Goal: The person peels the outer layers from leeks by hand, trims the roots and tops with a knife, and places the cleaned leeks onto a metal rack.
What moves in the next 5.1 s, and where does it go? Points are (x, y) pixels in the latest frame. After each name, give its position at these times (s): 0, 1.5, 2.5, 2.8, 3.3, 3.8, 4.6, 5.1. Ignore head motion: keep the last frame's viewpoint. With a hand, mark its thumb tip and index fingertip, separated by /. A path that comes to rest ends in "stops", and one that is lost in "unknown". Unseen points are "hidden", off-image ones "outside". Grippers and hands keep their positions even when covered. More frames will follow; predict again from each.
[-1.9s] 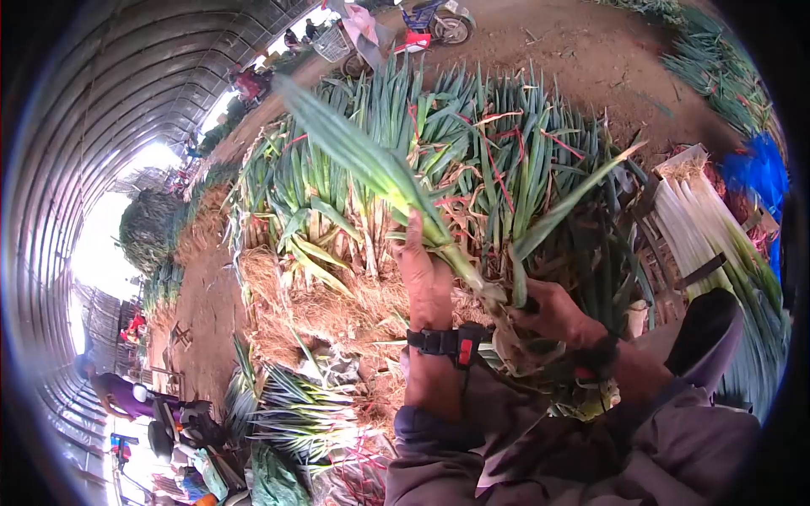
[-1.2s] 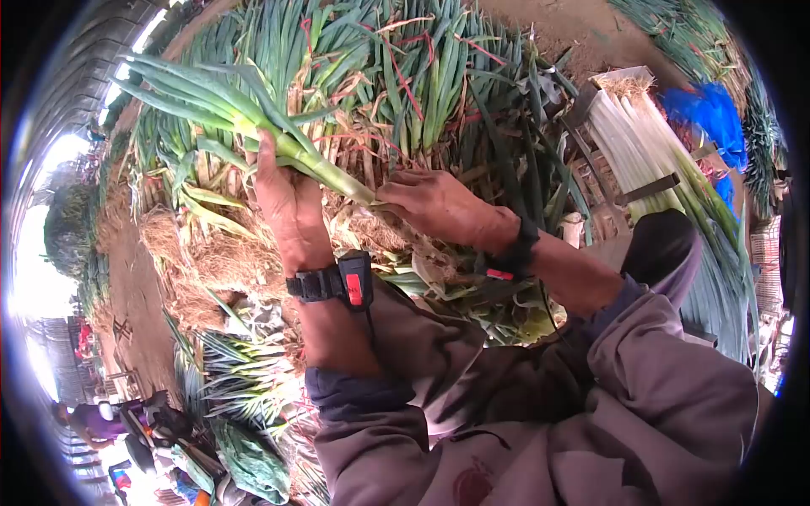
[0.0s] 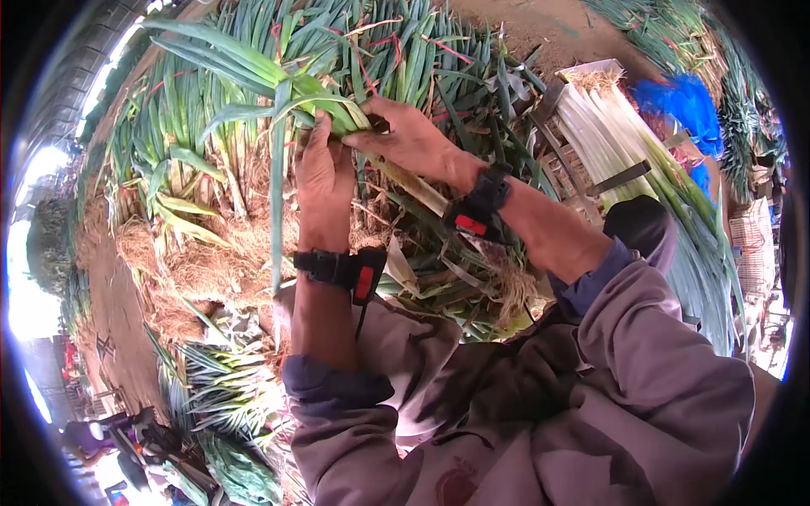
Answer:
leek with green leaves and white stalk: (339, 116) (246, 190) (267, 166) (343, 114) (344, 112) (395, 117) (165, 249) (166, 225)
left hand: (318, 113)/(322, 104) (240, 184)/(226, 178) (248, 156)/(258, 152) (343, 127)/(367, 135) (344, 120)/(367, 129) (370, 124)/(422, 143) (171, 217)/(186, 215) (176, 201)/(184, 201)
right hand: (350, 137)/(354, 120) (400, 244)/(398, 222) (545, 150)/(530, 146) (360, 85)/(352, 100) (394, 67)/(385, 87) (352, 90)/(343, 60) (381, 225)/(397, 209) (261, 154)/(270, 155)

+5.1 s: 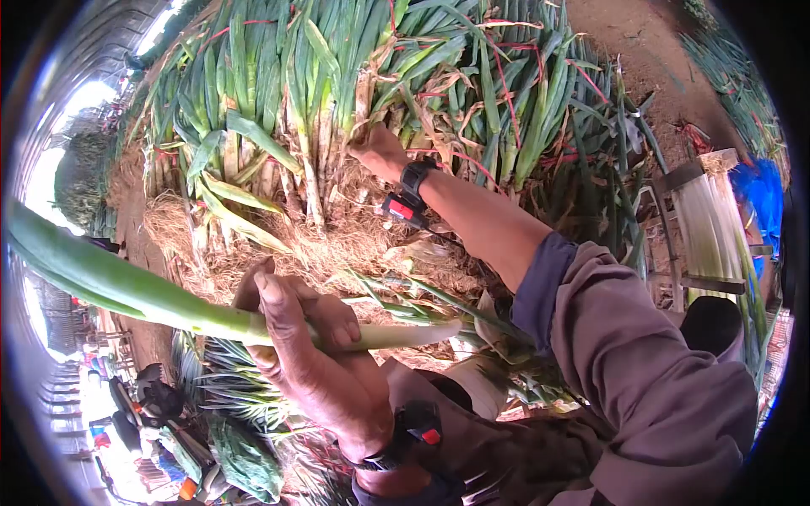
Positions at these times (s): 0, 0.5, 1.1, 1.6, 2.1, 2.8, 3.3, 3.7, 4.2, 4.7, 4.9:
leek with green leaves and white stalk: (234, 325) (305, 309) (464, 199) (540, 246) (485, 225) (475, 225) (544, 199) (541, 217) (345, 223) (335, 251) (341, 256)
thick leek with green leaves and bushy roots: (367, 89) (484, 194) (646, 214) (596, 242) (543, 228) (539, 204) (630, 152) (584, 218) (373, 203) (364, 240) (375, 263)
left hand: (255, 286)/(264, 265) (335, 260)/(351, 260) (473, 143)/(468, 126) (582, 173)/(551, 139) (498, 148)/(473, 119) (517, 156)/(466, 140) (595, 160)/(542, 117) (550, 219)/(549, 179) (323, 186)/(328, 202) (285, 203)/(279, 185) (277, 213)/(286, 195)
right hand: (355, 149)/(366, 153) (518, 292)/(519, 282) (635, 391)/(632, 347) (620, 305)/(620, 237) (583, 297)/(583, 250) (587, 297)/(602, 238) (662, 251)/(665, 185) (629, 264)/(614, 221) (580, 301)/(579, 273) (589, 302)/(591, 261) (583, 324)/(582, 286)

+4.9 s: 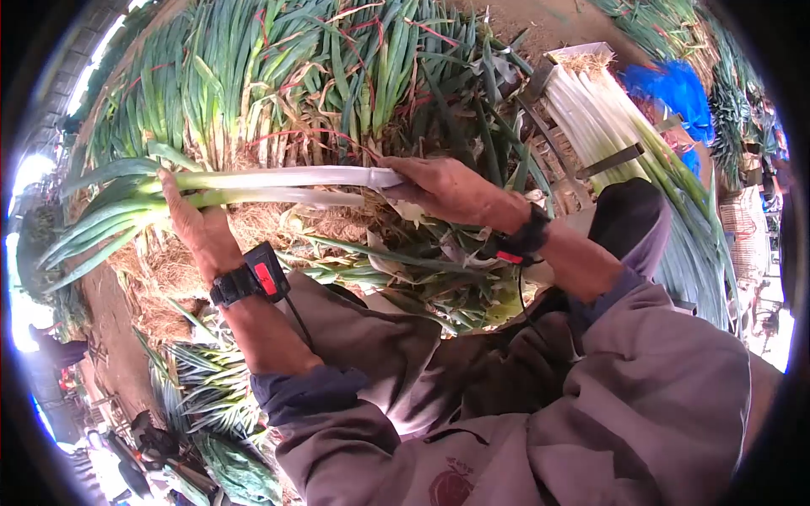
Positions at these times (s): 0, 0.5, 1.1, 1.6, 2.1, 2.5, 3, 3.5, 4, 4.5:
leek with green leaves and white stalk: (209, 197) (197, 203) (194, 209) (210, 174) (256, 132) (314, 91) (630, 15) (666, 123) (671, 160) (660, 156)
thick leek with green leaves and bushy roots: (209, 180) (213, 195) (211, 203) (212, 160) (258, 115) (315, 71) outside (756, 109) (675, 153) (664, 151)
left hand: (164, 172)/(174, 168) (200, 177)/(187, 171) (205, 180)/(176, 184) (214, 168)/(191, 159) (219, 125)/(216, 115) (262, 85)/(265, 73) (502, 43)/(507, 40) (472, 70)/(479, 76) (471, 88)/(478, 96) (477, 112)/(477, 115)
right hand: (396, 198)/(382, 168) (475, 250)/(486, 239) (406, 238)/(407, 243) (571, 186)/(562, 159) (336, 137)/(317, 130) (354, 69)/(338, 73) outside/(622, 3) unknown

